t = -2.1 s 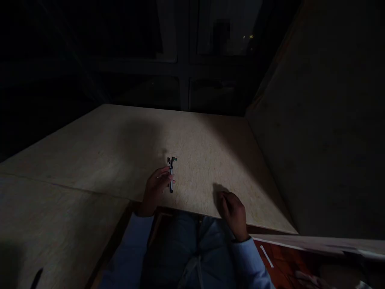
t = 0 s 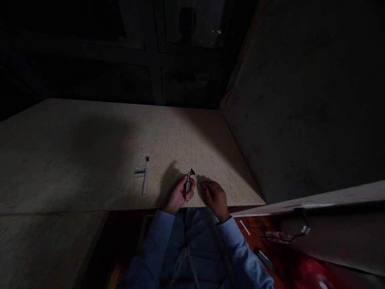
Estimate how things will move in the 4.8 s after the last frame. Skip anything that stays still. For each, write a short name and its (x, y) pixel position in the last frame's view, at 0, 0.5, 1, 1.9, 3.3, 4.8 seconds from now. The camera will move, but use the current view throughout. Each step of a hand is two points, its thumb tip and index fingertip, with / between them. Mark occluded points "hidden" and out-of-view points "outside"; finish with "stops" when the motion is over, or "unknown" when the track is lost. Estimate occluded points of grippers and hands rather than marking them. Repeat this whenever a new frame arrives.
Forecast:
silver and black razor handle: (188, 185) (190, 188) (189, 189) (186, 188) (187, 191) (208, 173)
dark razor cartridge: (192, 172) (196, 175) (195, 178) (192, 178) (198, 181) (218, 176)
left hand: (187, 175)/(194, 183) (190, 180)/(196, 186) (189, 180)/(196, 186) (187, 179)/(189, 186) (188, 182)/(191, 192) (212, 168)/(211, 171)
right hand: (204, 186)/(200, 186) (203, 181)/(200, 170) (198, 184)/(197, 174) (191, 185)/(191, 176) (197, 188)/(197, 178) (215, 182)/(217, 174)

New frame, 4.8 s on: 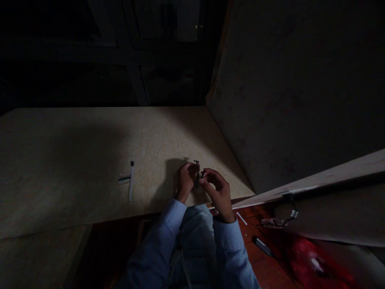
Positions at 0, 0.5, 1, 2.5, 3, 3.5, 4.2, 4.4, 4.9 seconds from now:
silver and black razor handle: (197, 171) (203, 172) (210, 173) stops
dark razor cartridge: (203, 173) (213, 169) (213, 171) hidden hidden (167, 173) (176, 177) (173, 178) (176, 176)
white toothbrush with dark bristles: (131, 181) (131, 181) (131, 181) (131, 181) (130, 179) (167, 170) (180, 190) stops
right hand: (201, 180)/(203, 172) (210, 174)/(213, 167) (210, 174)/(213, 169) unknown

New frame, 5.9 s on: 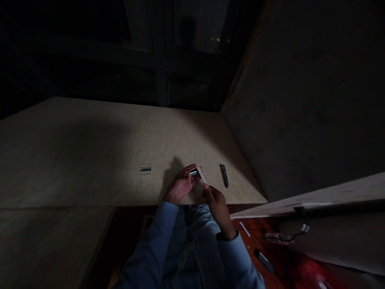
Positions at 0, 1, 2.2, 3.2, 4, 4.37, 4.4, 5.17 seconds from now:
dark razor cartridge: (194, 173) (197, 172) (194, 173) hidden (204, 177) stops
white toothbrush with dark bristles: (205, 181) (199, 186) (202, 187) (216, 177) (227, 180) (229, 180) (229, 180) (223, 182)
left hand: (193, 173)/(193, 166) (193, 176)/(195, 164) (194, 176)/(196, 167) (203, 178)/(202, 171) (200, 175)/(200, 179) (200, 176)/(200, 178) (200, 176)/(200, 178) (198, 177)/(203, 183)
right hand: (204, 185)/(201, 198) (201, 190)/(199, 201) (204, 190)/(200, 201) (206, 180)/(205, 177) (207, 179)/(205, 175) unknown

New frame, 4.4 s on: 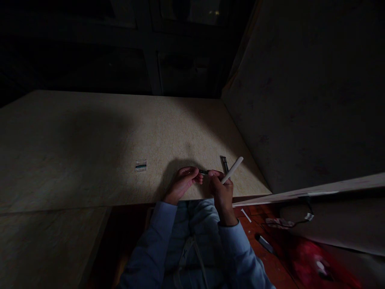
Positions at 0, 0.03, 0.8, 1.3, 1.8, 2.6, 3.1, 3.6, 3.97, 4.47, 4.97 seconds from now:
dark razor cartridge: (203, 173) (203, 173) (200, 174) (196, 171) (194, 168) (191, 169) (192, 169) (193, 170) (195, 168) (197, 170) (193, 170)
white toothbrush with dark bristles: (230, 172) (230, 172) (225, 174) (228, 176) (197, 184) (201, 182) (205, 180) (206, 180) (200, 185) (204, 183) (208, 181)
left hand: (198, 171)/(199, 173) (198, 172)/(199, 173) (196, 173)/(202, 178) (193, 169)/(201, 173) (188, 168)/(196, 170) (190, 169)/(196, 170) (192, 170)/(195, 170) stops

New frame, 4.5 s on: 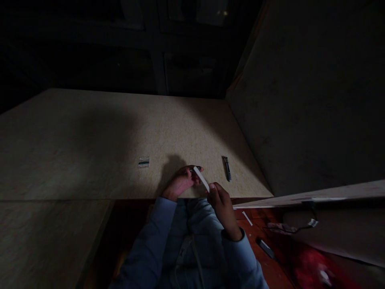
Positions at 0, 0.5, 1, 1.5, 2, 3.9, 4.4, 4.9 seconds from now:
dark razor cartridge: (197, 169) (194, 169) (196, 169) (194, 166) (206, 175) (255, 176) stops
white toothbrush with dark bristles: (205, 182) (208, 180) (210, 179) (215, 175) (213, 176) (217, 170) (248, 174) (246, 171)
left hand: (194, 168)/(196, 171) (195, 170)/(196, 173) (194, 169)/(198, 171) (191, 165)/(198, 168) (211, 182)/(207, 175) (242, 188)/(243, 190) (189, 170)/(190, 173) (191, 172)/(192, 176)
right hand: (211, 185)/(208, 196) (214, 183)/(210, 194) (217, 183)/(213, 194) (217, 181)/(215, 186) (214, 182)/(211, 182) (225, 187)/(220, 185) (251, 182)/(248, 178) (247, 178)/(247, 179)

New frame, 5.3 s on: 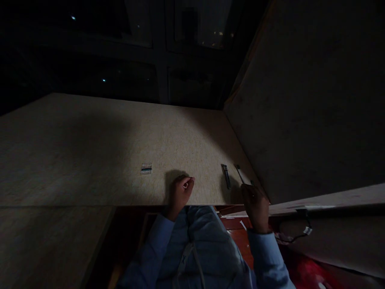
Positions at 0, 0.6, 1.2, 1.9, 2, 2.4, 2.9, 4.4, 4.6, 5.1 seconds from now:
silver and black razor handle: (226, 176) (226, 176) (226, 176) (226, 176) (226, 176) (226, 176) hidden (220, 178) (206, 181) (193, 185)
razor cartridge with clear cover: (146, 169) (150, 175) (163, 172) (190, 180) (191, 180) (204, 181) hidden (248, 190) (240, 179) (204, 169)
left hand: (193, 179)/(194, 182) (157, 174)/(155, 167) (168, 175)/(161, 164) (191, 183)/(193, 170) (192, 183)/(194, 171) (204, 183)/(206, 170) (244, 179)/(242, 167) (224, 172)/(221, 172) (209, 174)/(208, 174) (194, 171)/(199, 174)
right hand: (242, 188)/(238, 186) (205, 190)/(201, 190) (204, 188)/(201, 188) (192, 180)/(188, 177) (194, 180)/(189, 178) (210, 178)/(205, 178) (252, 188)/(248, 187) (253, 191)/(247, 192) (244, 181)/(239, 182) (208, 170)/(205, 170)

